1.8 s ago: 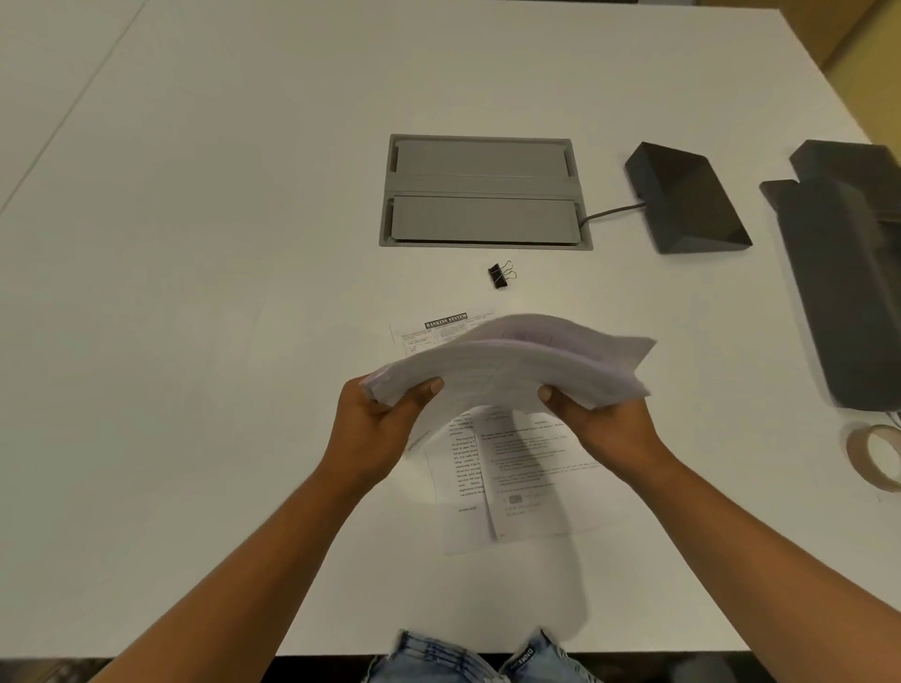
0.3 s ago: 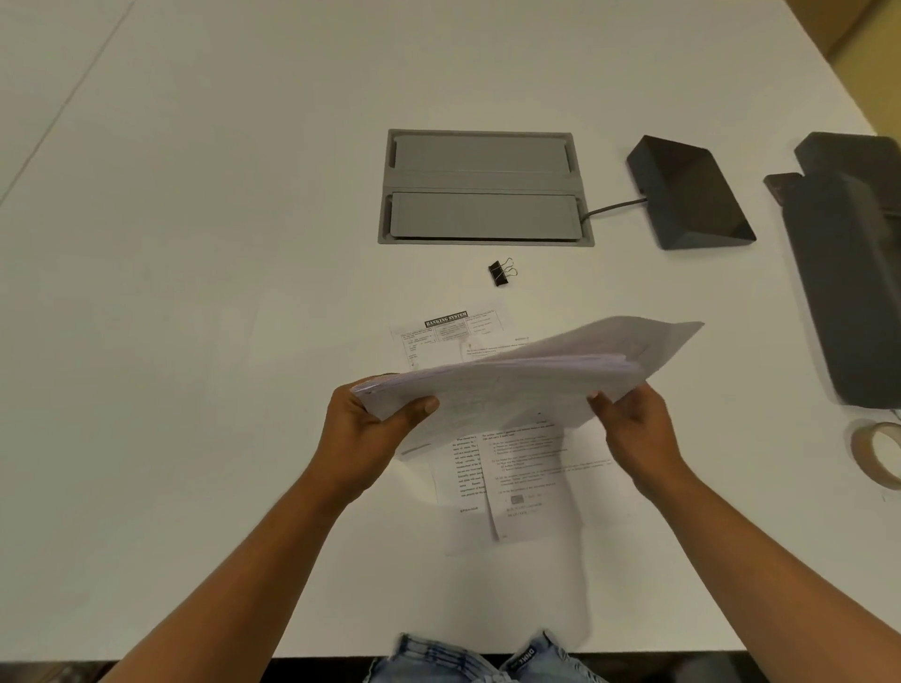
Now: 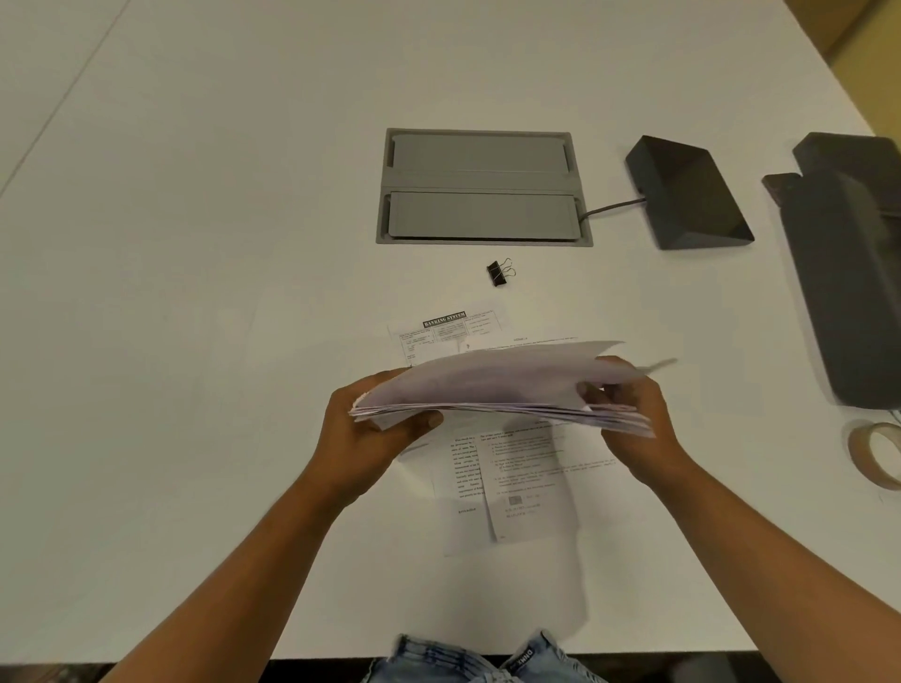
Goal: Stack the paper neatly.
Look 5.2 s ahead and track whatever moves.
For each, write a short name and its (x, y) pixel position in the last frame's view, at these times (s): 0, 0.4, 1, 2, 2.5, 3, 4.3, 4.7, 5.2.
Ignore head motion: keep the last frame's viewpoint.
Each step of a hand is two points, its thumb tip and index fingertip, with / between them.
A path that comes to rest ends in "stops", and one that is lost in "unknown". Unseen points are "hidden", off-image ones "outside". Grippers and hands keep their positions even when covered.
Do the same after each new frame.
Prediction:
stack of printed papers: (500, 391) (488, 420) (500, 373) (492, 391) (417, 399) (356, 412) (320, 421) (338, 408) (351, 369)
pair of printed text sheets: (528, 482) (528, 482) (528, 482) (528, 482) (528, 482) (540, 424) (576, 363) (506, 344) (461, 363)
left hand: (438, 407)/(440, 365) (430, 399)/(435, 368) (437, 390)/(442, 368) (429, 412)/(428, 383) (366, 436)/(376, 426) (314, 459)/(316, 435) (280, 442)/(280, 433) (354, 434)/(362, 425) (366, 394)/(397, 389)
right hand: (580, 394)/(570, 364) (569, 423)/(555, 371) (538, 396)/(548, 348) (533, 423)/(529, 399) (562, 406)/(556, 402) (566, 485)/(628, 460) (634, 416)/(631, 404) (577, 429)/(566, 404) (540, 434)/(529, 406)

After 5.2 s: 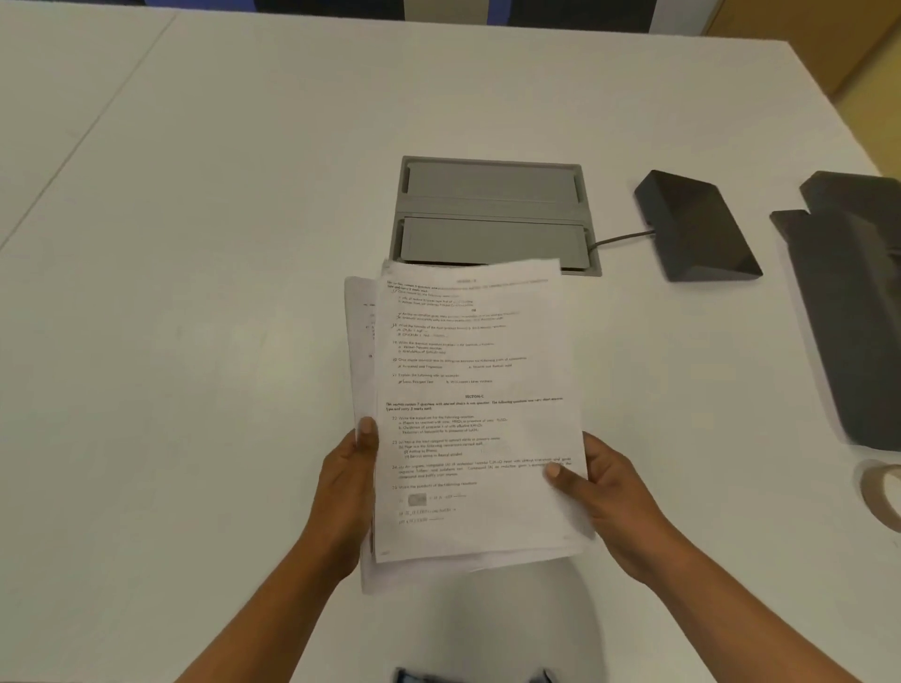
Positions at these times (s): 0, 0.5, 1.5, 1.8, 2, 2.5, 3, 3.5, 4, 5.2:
stack of printed papers: (362, 394) (496, 557) (608, 589) (605, 596) (609, 592) (586, 603) (529, 451) (542, 355) (527, 379) (526, 373)
pair of printed text sheets: (479, 408) (514, 392) (634, 424) (630, 430) (634, 430) (624, 426) (551, 279) (571, 235) hidden hidden
Banking System printed sheet: hidden hidden (448, 400) (436, 391) (422, 387) (511, 406) (522, 447) (542, 359) (519, 379) (525, 364)
left hand: (376, 420)/(406, 416) (461, 441)/(462, 420) (439, 443)/(377, 434) (422, 437)/(382, 435) (397, 412)/(394, 418) (441, 451)/(448, 447) (477, 449)/(464, 415) (485, 405)/(489, 372) (474, 354)/(469, 334) (476, 384)/(473, 350)
right hand: (547, 467)/(536, 436) (559, 440)/(552, 418) (662, 488)/(658, 485) (662, 499)/(655, 494) (663, 496)/(656, 491) (618, 491)/(609, 485) (588, 462)/(564, 450) (574, 406)/(573, 376) (571, 388)/(578, 354) (561, 400)/(569, 365)

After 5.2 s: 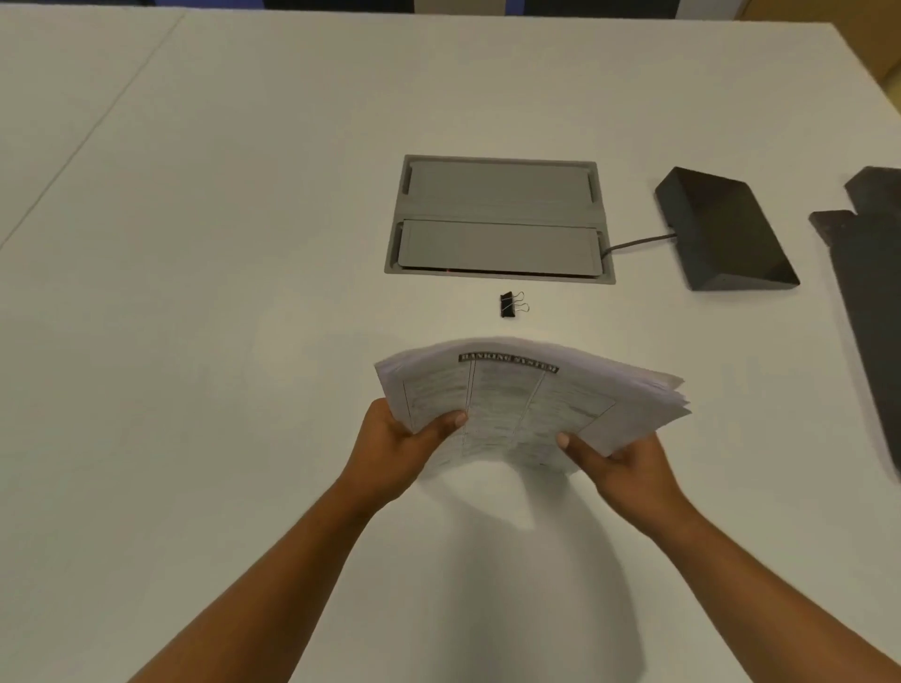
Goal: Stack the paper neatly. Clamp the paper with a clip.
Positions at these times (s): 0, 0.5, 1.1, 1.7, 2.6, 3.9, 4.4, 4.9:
stack of printed papers: (518, 401) (512, 361) (526, 356) (508, 347) (495, 419) (478, 419) stops
Banking System printed sheet: (504, 406) (500, 366) (514, 359) (498, 349) (489, 419) (474, 420) stops
black binder clip: (510, 304) (510, 304) (510, 304) (510, 304) (510, 304) (504, 300) (478, 317) (470, 308)
left hand: (461, 413)/(458, 374) (454, 361)/(447, 324) (467, 371)/(466, 330) (467, 391)/(467, 365) (438, 338)/(443, 322) stops
right hand: (558, 433)/(568, 394) (552, 377)/(570, 341) (545, 388)/(559, 350) (540, 399)/(540, 380) (549, 429)/(543, 429) (513, 284)/(516, 286) (483, 316)/(486, 295) (475, 305)/(474, 287)

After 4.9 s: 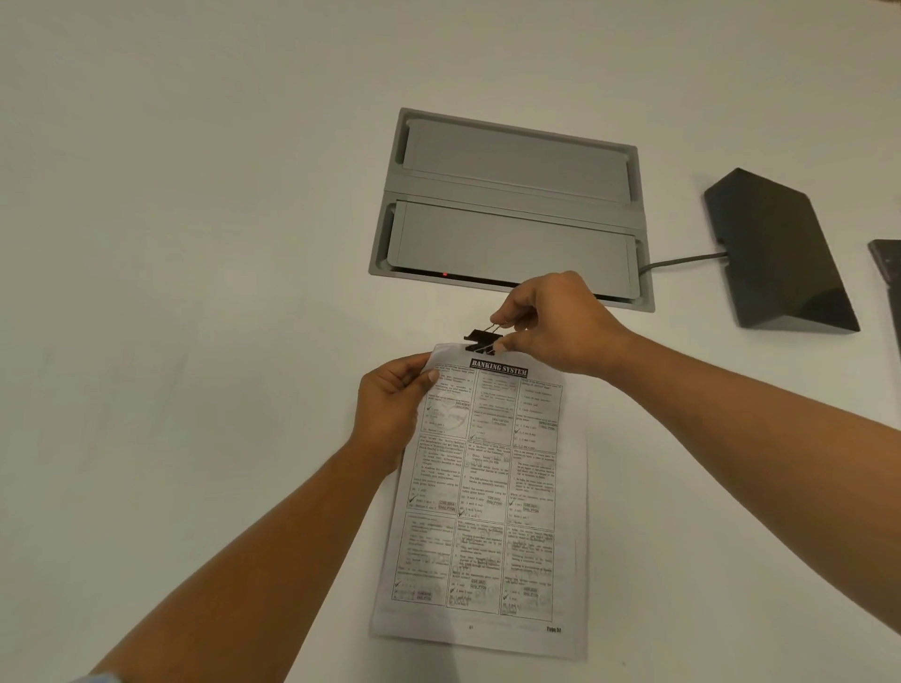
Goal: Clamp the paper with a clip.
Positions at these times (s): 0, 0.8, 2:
stack of printed papers: (484, 496) (487, 498) (494, 455)
Banking System printed sheet: (481, 496) (483, 498) (486, 454)
black binder clip: (483, 341) (464, 350) (448, 317)
left hand: (439, 375)/(445, 356) (441, 372)/(448, 358) (415, 396)/(405, 387)
right hand: (494, 346)/(493, 318) (471, 360)/(466, 321) (567, 413)/(579, 406)

